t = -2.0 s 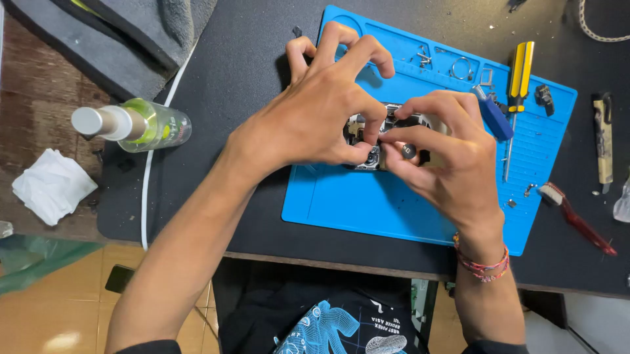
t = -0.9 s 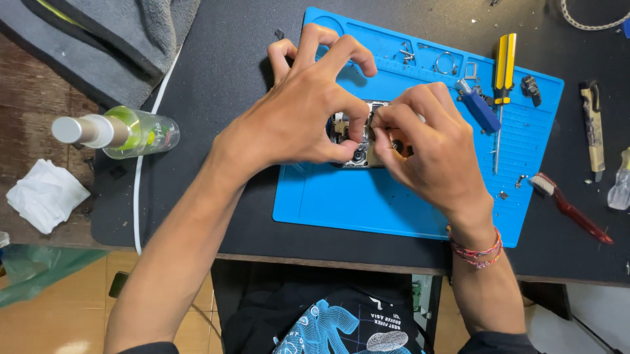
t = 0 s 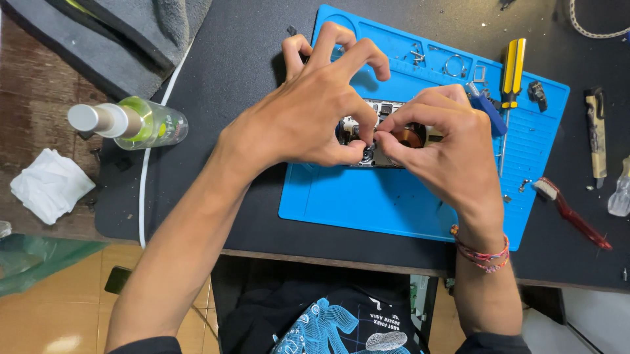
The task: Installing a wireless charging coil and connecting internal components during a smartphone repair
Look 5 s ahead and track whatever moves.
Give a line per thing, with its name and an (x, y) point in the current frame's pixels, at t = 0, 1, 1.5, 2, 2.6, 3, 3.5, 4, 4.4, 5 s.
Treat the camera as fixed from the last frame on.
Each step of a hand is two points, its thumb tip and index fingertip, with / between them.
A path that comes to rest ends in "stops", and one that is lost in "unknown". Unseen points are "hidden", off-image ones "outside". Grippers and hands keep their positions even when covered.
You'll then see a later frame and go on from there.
right hand: (380, 135)/(383, 135) (383, 134)/(381, 128) (386, 128)/(383, 132) (378, 137)/(381, 127) (389, 121)/(397, 125) (404, 121)/(413, 135) (379, 131)/(394, 122) (377, 128)/(391, 125) (380, 128)/(393, 126) (389, 121)/(401, 123)

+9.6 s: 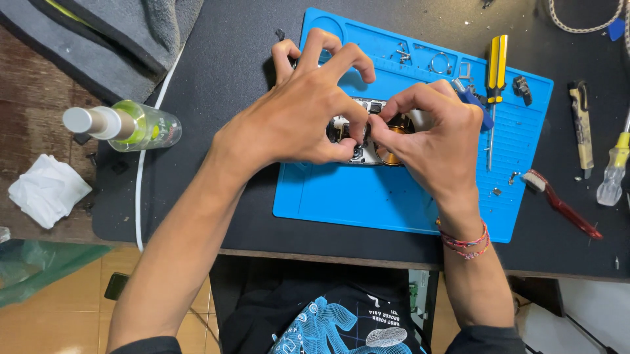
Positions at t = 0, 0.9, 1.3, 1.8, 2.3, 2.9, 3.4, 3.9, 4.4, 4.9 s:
left hand: (355, 142)/(342, 147) (355, 142)/(345, 148) (356, 141)/(344, 148) (356, 140)/(343, 146) (353, 142)/(347, 149) (355, 141)/(348, 149) (355, 141)/(343, 148) (356, 143)/(343, 148) (356, 141)/(351, 148) (356, 126)/(349, 136)
right hand: (376, 115)/(386, 118) (369, 125)/(384, 121) (373, 123)/(383, 120) (372, 124)/(385, 121) (372, 124)/(386, 123) (376, 119)/(388, 121) (373, 124)/(383, 121) (367, 126)/(384, 121) (373, 118)/(387, 121) (404, 104)/(398, 109)

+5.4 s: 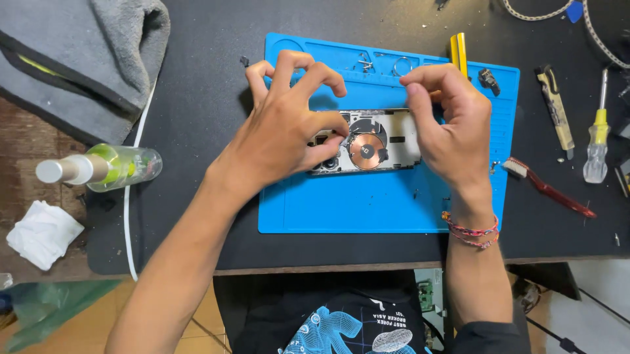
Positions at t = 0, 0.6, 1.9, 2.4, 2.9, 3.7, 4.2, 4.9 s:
left hand: (343, 135)/(335, 136) (347, 117)/(328, 137) (357, 119)/(344, 121) (310, 94)/(321, 102) (310, 97)/(317, 110) (302, 91)/(309, 105) (299, 89)/(306, 103) (353, 177)/(364, 154)
right hand: (414, 83)/(404, 82) (389, 114)/(379, 116) (375, 155)/(366, 144) (390, 143)/(358, 143) (387, 146)/(356, 156) (401, 154)/(364, 171) (411, 119)/(379, 120) (406, 144)/(406, 145)

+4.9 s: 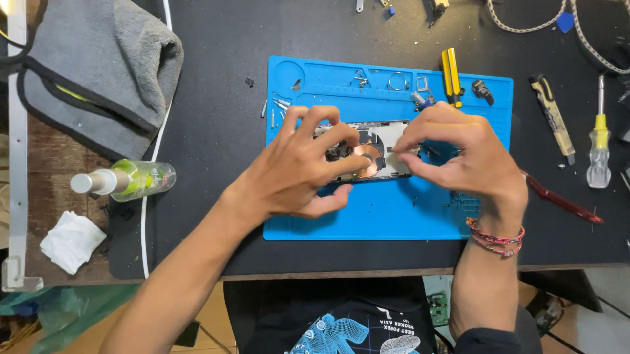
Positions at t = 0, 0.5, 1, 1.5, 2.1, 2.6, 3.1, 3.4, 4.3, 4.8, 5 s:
left hand: (349, 185)/(358, 163) (352, 171)/(366, 149) (345, 147)/(349, 135) (349, 143)/(346, 144) (342, 132)/(354, 127) (352, 138)/(348, 137) (348, 131)/(346, 134) (374, 151)/(368, 146) (360, 169)/(366, 169) (351, 168)/(371, 154) (361, 164)/(372, 151)
right hand: (398, 154)/(398, 154) (386, 174)/(387, 155) (386, 164)/(387, 162) (400, 145)/(393, 155) (395, 135)/(386, 137) (393, 137)/(386, 133) (407, 122)/(400, 128) (388, 140)/(393, 151) (395, 143)/(389, 146) (387, 166)/(392, 162) (386, 168)/(392, 163)

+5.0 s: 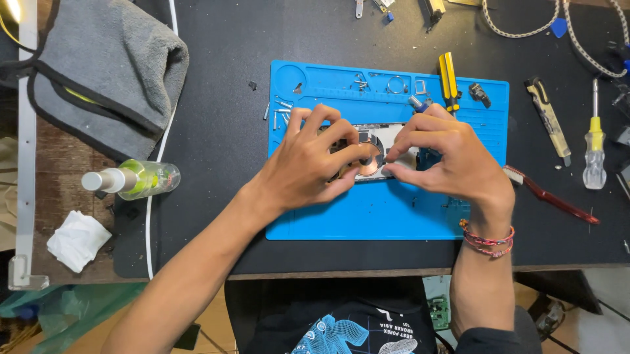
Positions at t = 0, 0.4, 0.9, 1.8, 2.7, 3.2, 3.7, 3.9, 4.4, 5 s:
left hand: (360, 164)/(370, 151) (362, 165)/(363, 154) (362, 166)/(363, 162) (356, 162)/(365, 148) (361, 164)/(362, 147) (359, 164)/(361, 146) (359, 163)/(358, 147) (356, 166)/(359, 148) (356, 167)/(354, 149) (354, 162)/(352, 150)
right hand: (385, 168)/(390, 163) (387, 166)/(392, 162) (388, 164)/(389, 166) (385, 156)/(389, 159) (382, 155)/(385, 157) (382, 152)/(381, 155) (381, 151)/(383, 155) (383, 153)/(384, 153) (383, 158)/(385, 155) (380, 154)/(380, 152)

